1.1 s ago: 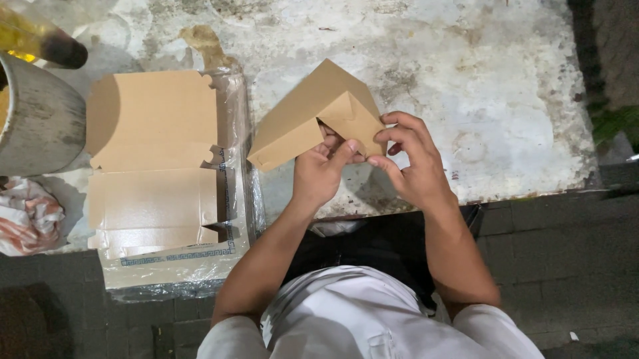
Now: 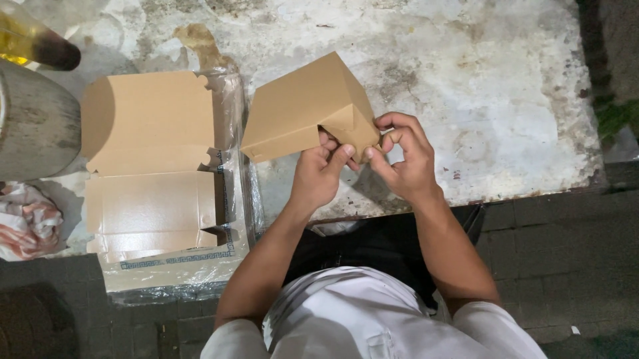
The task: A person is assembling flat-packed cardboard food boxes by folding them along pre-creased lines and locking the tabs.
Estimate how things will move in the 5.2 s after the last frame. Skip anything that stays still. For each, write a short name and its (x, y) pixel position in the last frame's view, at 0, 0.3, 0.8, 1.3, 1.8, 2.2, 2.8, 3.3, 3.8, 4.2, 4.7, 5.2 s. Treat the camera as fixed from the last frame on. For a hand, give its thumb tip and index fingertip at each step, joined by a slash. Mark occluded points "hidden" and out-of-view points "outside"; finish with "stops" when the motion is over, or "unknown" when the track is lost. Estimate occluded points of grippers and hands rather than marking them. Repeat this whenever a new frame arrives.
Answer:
brown cardboard food box: (312, 110) (309, 113) (307, 101) (380, 120) (370, 118) (398, 143) (388, 134) (377, 129) (377, 128) (387, 136) (356, 139) outside
left hand: (349, 147)/(353, 142) (350, 147)/(350, 145) (355, 148)/(358, 142) (341, 142)/(314, 113) (303, 129)/(301, 90) (337, 178)/(350, 143) (350, 183)/(350, 146) (357, 180)/(344, 137) (363, 183)/(349, 140) (373, 191)/(383, 164) (354, 183)/(336, 141) (195, 45)/outside
right hand: (367, 144)/(387, 149) (368, 150)/(385, 147) (370, 143)/(384, 119) (399, 126)/(401, 126) (455, 164)/(429, 107) (426, 138)/(436, 106) (421, 153)/(447, 135) (360, 182)/(365, 160) (365, 186)/(368, 162) (414, 189)/(409, 128) (380, 229)/(371, 169) (403, 172)/(401, 164)

